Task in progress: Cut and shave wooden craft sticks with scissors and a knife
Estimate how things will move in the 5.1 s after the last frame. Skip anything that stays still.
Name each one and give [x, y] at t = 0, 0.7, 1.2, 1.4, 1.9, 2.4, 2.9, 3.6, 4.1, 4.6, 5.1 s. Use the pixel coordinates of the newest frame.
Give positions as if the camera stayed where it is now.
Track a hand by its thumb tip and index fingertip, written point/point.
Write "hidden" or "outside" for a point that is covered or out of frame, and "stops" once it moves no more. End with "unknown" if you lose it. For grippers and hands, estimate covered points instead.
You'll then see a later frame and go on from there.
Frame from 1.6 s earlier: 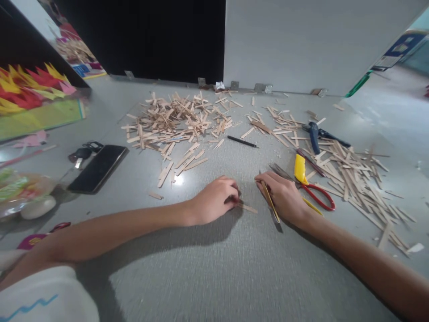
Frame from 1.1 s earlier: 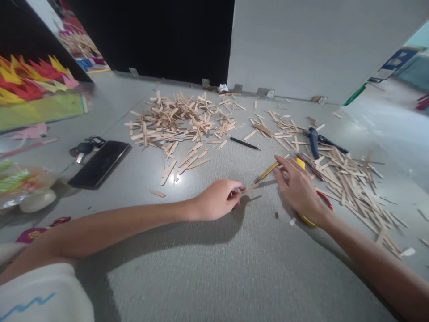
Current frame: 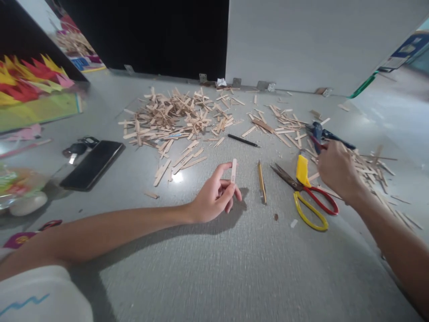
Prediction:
wooden craft stick: [233, 173] [239, 180] [240, 182] [240, 182] [240, 182] [238, 184] [235, 182] stops
slim maroon craft knife: [319, 145] [263, 197] [263, 198] [263, 197] [263, 197] [261, 197] [253, 194] [251, 188] [249, 192] [250, 190] [248, 194]
left hand: [242, 186]/[238, 169] [243, 195]/[248, 180] [241, 197]/[248, 181] [241, 196]/[247, 182] [241, 197]/[247, 182] [241, 196]/[241, 186] [240, 194]/[241, 179] [238, 194]/[240, 176] stops
right hand: [315, 151]/[306, 155] [267, 203]/[256, 193] [266, 205]/[252, 193] [267, 205]/[253, 192] [267, 205]/[254, 192] [283, 205]/[267, 205] [266, 197]/[259, 205] [264, 189]/[259, 196] [260, 192]/[256, 200] [261, 191]/[256, 198] [263, 197]/[258, 204]

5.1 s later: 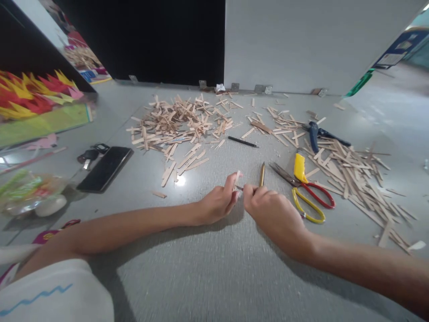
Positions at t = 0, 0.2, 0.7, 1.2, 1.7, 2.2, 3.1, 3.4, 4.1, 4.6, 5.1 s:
right hand: [263, 194]/[259, 201] [258, 184]/[255, 190] [258, 189]/[255, 196] [263, 195]/[260, 204] [266, 196]/[257, 204] [268, 198]/[258, 201] [259, 192]/[255, 198] [257, 190]/[253, 195] [257, 189]/[251, 194] [255, 187]/[249, 192] [253, 189]/[246, 191]

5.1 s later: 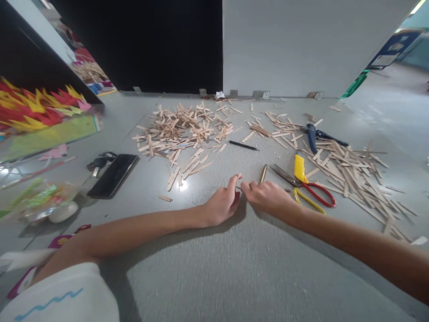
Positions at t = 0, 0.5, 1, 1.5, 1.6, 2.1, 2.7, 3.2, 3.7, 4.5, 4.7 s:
wooden craft stick: [238, 182] [241, 183] [240, 181] [239, 175] [242, 176] [257, 194] [257, 196] [257, 184] [249, 182] [246, 189] [246, 188]
slim maroon craft knife: [247, 190] [251, 192] [250, 191] [254, 191] [262, 190] [278, 187] [280, 193] [280, 183] [265, 185] [258, 194] [258, 195]
left hand: [238, 197]/[240, 177] [241, 198]/[246, 179] [241, 187]/[246, 183] [242, 176]/[245, 187] [247, 177]/[248, 191] [263, 203]/[252, 219] [262, 207]/[255, 222] [254, 193]/[258, 199] [244, 190]/[254, 187] [242, 191]/[250, 196] [241, 191]/[249, 197]
right hand: [254, 190]/[248, 193] [263, 192]/[252, 191] [254, 192]/[246, 194] [254, 191]/[246, 192] [254, 187]/[248, 188] [257, 185]/[261, 210] [259, 184]/[264, 210] [269, 176]/[266, 180] [279, 191]/[254, 183] [265, 196]/[252, 188] [264, 196]/[252, 187]

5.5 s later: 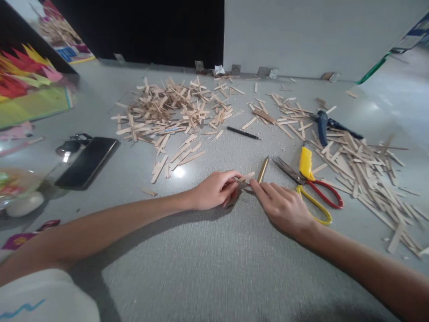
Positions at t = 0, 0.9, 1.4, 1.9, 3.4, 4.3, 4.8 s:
wooden craft stick: [244, 179] [247, 179] [237, 171] [238, 172] [237, 171] [238, 163] [244, 173]
slim maroon craft knife: [255, 186] [272, 176] [254, 186] [255, 184] [251, 183] [264, 173] [266, 174]
left hand: [240, 185]/[246, 188] [250, 185]/[248, 186] [247, 180]/[237, 180] [245, 184]/[247, 179] [241, 187]/[243, 178] [244, 173]/[237, 179] [251, 186]/[256, 181]
right hand: [263, 191]/[250, 184] [266, 174]/[257, 177] [269, 195]/[249, 179] [271, 194]/[250, 177] [259, 182]/[254, 188] [261, 174]/[259, 184] [250, 181]/[244, 175]

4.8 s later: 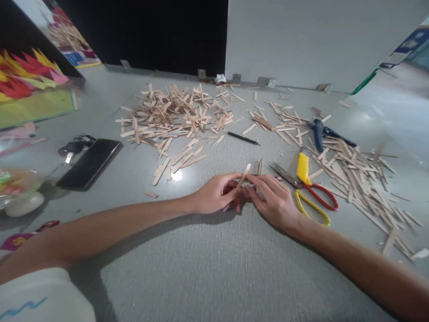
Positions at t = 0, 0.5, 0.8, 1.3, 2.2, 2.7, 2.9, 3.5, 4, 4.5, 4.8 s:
wooden craft stick: [244, 176] [246, 178] [245, 181] [245, 181] [237, 173] [241, 169] [240, 171] [241, 174] [255, 187] [250, 193] [254, 187]
slim maroon craft knife: [267, 177] [267, 177] [267, 177] [267, 177] [256, 174] [257, 173] [258, 172] [258, 167] stops
left hand: [251, 190]/[256, 185] [247, 196]/[254, 187] [247, 198]/[256, 187] [247, 196]/[257, 187] [244, 181]/[238, 179] [242, 174]/[236, 184] [243, 178]/[240, 182] [244, 180]/[244, 178] [252, 198]/[261, 180] [256, 215]/[261, 187] [249, 198]/[253, 196]
right hand: [249, 185]/[244, 179] [247, 188]/[238, 184] [246, 192]/[237, 186] [246, 190]/[241, 196] [255, 175]/[254, 174] [261, 177]/[253, 174] [264, 179]/[253, 170] [259, 176]/[255, 180] stops

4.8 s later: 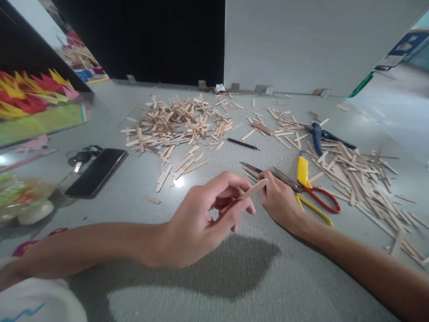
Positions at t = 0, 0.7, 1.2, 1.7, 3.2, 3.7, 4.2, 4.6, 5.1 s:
wooden craft stick: [252, 191] [237, 168] [236, 176] [234, 186] [235, 192] [239, 191] [240, 191] [242, 190] [246, 189]
short wooden stick piece: hidden hidden hidden [242, 185] [232, 183] [230, 184] [233, 184] [235, 187] hidden
left hand: [247, 202]/[252, 200] [241, 184]/[248, 175] [245, 192]/[250, 180] [245, 196]/[245, 179] [246, 185]/[237, 185] [245, 183]/[232, 176] [245, 189]/[241, 175] [244, 195]/[244, 174] [245, 199]/[249, 198]
right hand: [260, 180]/[258, 184] [259, 181]/[255, 184] [258, 181]/[255, 185] [253, 191]/[242, 185] [246, 198]/[236, 192] [245, 199]/[234, 192] [243, 201]/[233, 187] [244, 200]/[234, 186] [247, 199]/[243, 180]

